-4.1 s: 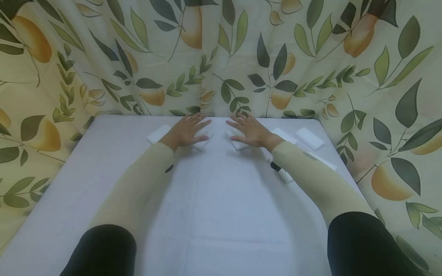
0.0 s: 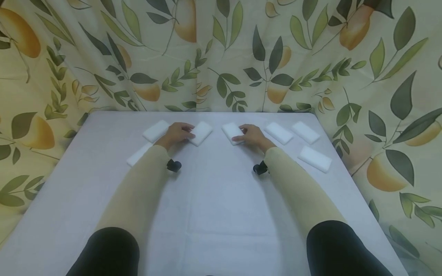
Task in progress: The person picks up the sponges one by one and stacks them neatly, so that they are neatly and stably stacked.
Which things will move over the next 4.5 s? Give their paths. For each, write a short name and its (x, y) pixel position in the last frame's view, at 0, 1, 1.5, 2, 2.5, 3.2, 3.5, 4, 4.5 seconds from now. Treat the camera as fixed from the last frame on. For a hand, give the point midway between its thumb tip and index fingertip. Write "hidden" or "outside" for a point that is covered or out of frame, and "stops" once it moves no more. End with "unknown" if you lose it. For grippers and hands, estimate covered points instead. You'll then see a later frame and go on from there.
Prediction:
white rectangular sponge: (200, 133) (203, 136) (208, 143) (211, 148) (213, 151) (216, 155) stops
left hand: (202, 132) (204, 135) (209, 140) (212, 144) (214, 147) (218, 148) stops

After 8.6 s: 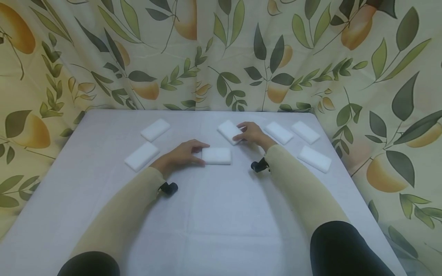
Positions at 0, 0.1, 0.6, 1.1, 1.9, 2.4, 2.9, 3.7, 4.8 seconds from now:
white rectangular sponge: (231, 132) (230, 132) (231, 132) (232, 132) (232, 133) (234, 133) (233, 134) (233, 136) (228, 144)

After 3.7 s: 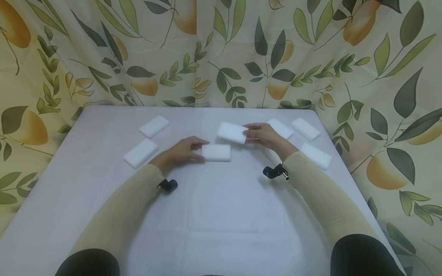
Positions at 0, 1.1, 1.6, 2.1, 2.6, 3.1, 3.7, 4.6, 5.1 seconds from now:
white rectangular sponge: (233, 133) (228, 141) (224, 145) (220, 147) (218, 149) stops
right hand: (251, 129) (246, 138) (243, 140) (240, 142) (237, 143) stops

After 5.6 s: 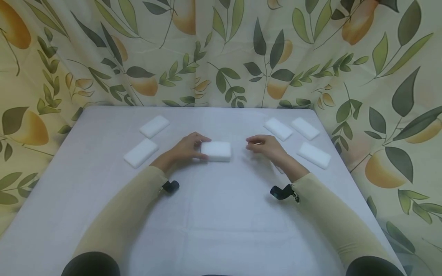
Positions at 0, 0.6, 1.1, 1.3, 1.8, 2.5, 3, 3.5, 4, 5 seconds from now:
white rectangular sponge: (278, 163) (278, 163) (278, 163) (278, 163) (278, 156) (277, 156) (275, 152) (269, 150) (261, 142) (236, 130)
right hand: (255, 143) (294, 151) (295, 158) (293, 159) (291, 160) (291, 159) (289, 155) (283, 152) (274, 145) (251, 134)

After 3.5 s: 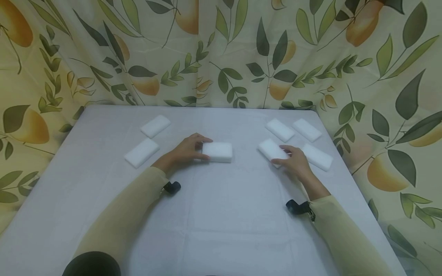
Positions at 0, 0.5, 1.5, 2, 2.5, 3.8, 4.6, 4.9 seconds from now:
white rectangular sponge: (273, 153) (265, 145) (241, 133) (233, 135) (226, 140) (219, 146) stops
right hand: (284, 153) (276, 146) (253, 135) (246, 136) (239, 140) (232, 145) stops

